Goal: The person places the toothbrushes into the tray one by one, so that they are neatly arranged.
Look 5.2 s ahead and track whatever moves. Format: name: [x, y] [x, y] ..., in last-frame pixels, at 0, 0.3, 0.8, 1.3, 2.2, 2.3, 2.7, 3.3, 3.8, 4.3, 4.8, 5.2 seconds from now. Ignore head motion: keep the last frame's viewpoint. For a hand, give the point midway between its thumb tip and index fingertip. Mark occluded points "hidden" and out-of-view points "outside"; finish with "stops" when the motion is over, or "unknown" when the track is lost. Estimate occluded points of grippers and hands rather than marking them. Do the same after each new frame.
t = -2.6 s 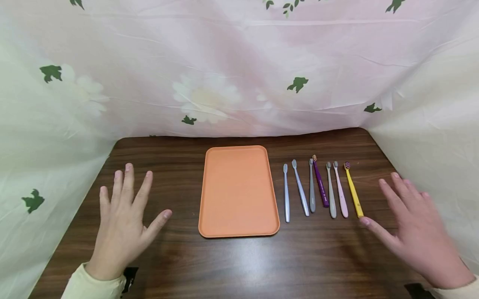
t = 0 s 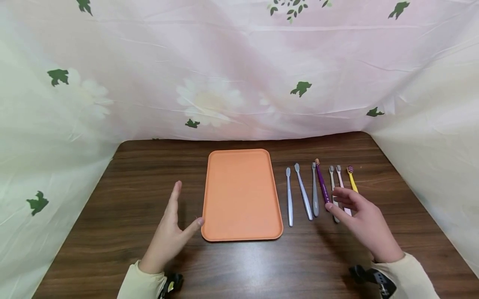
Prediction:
light blue toothbrush: [290, 197] [290, 197] [290, 197] [290, 197] [288, 197] [288, 197] [287, 196] [268, 194] [255, 196] [243, 197] [233, 197] [225, 197]
right hand: [335, 197] [330, 197] [318, 198] [302, 198] [291, 199] [292, 197] [291, 195] [272, 193] [257, 195] [246, 196] [234, 198] [226, 197]

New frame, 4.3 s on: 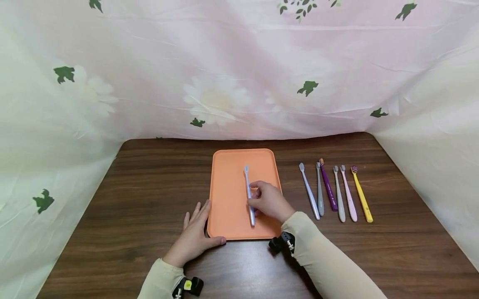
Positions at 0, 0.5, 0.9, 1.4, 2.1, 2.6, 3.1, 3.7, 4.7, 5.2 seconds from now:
light blue toothbrush: [249, 196] [239, 196] [231, 196] [223, 194] stops
right hand: [252, 195] [240, 197] [231, 197] [224, 195] [234, 195] [252, 191] [274, 191] [299, 189] [312, 192] [312, 194]

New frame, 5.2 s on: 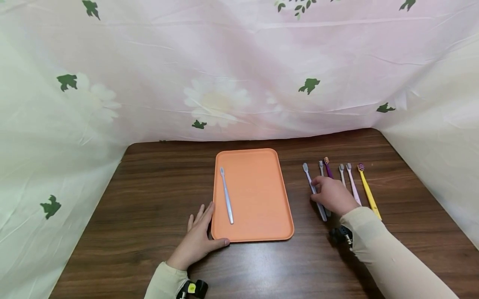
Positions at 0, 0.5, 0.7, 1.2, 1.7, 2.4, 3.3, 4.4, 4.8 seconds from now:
light blue toothbrush: [314, 192] [308, 192] [303, 192] [284, 190] [267, 191] [252, 193] [239, 193] stops
right hand: [317, 193] [312, 193] [307, 193] [288, 191] [270, 191] [255, 194] [240, 194] [261, 191] [280, 192]

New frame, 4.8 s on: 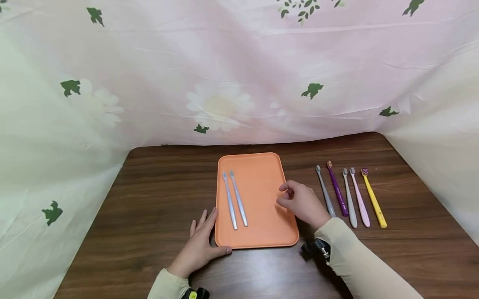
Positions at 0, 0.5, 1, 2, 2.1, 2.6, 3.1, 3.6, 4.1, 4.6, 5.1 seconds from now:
dark gray toothbrush: [326, 194] [326, 194] [326, 194] [323, 193] [323, 194] [318, 195] [304, 194] [288, 191] [267, 193] [252, 197] [246, 197]
right hand: [283, 197] [303, 195] [316, 195] [329, 194] [329, 194] [323, 196] [309, 194] [292, 191] [271, 192] [255, 197] [247, 197]

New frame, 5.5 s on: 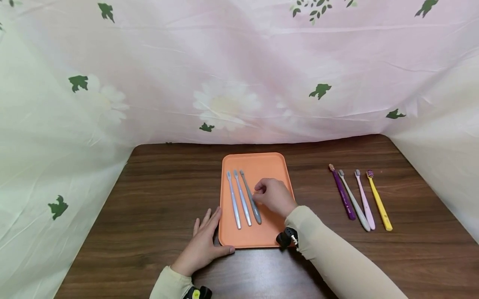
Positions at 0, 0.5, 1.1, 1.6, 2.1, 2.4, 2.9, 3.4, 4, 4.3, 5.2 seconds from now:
purple toothbrush: [342, 192] [342, 192] [342, 192] [342, 192] [342, 192] [346, 193] [344, 193] [338, 192] [320, 191] [308, 189] [277, 193]
right hand: [257, 196] [274, 194] [296, 196] [317, 196] [335, 197] [344, 197] [346, 197] [341, 198] [323, 196] [312, 196] [279, 199]

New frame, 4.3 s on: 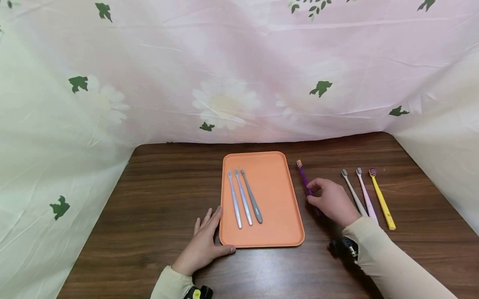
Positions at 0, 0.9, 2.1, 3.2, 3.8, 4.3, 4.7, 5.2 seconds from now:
purple toothbrush: [308, 189] [277, 192] [262, 196] stops
light gray toothbrush: [356, 198] [356, 198] [356, 198] [356, 198] [356, 198] [356, 198] [361, 204] [362, 206]
right hand: [313, 195] [280, 198] [279, 198] [317, 201] [339, 205] [352, 202] [360, 201] [362, 202]

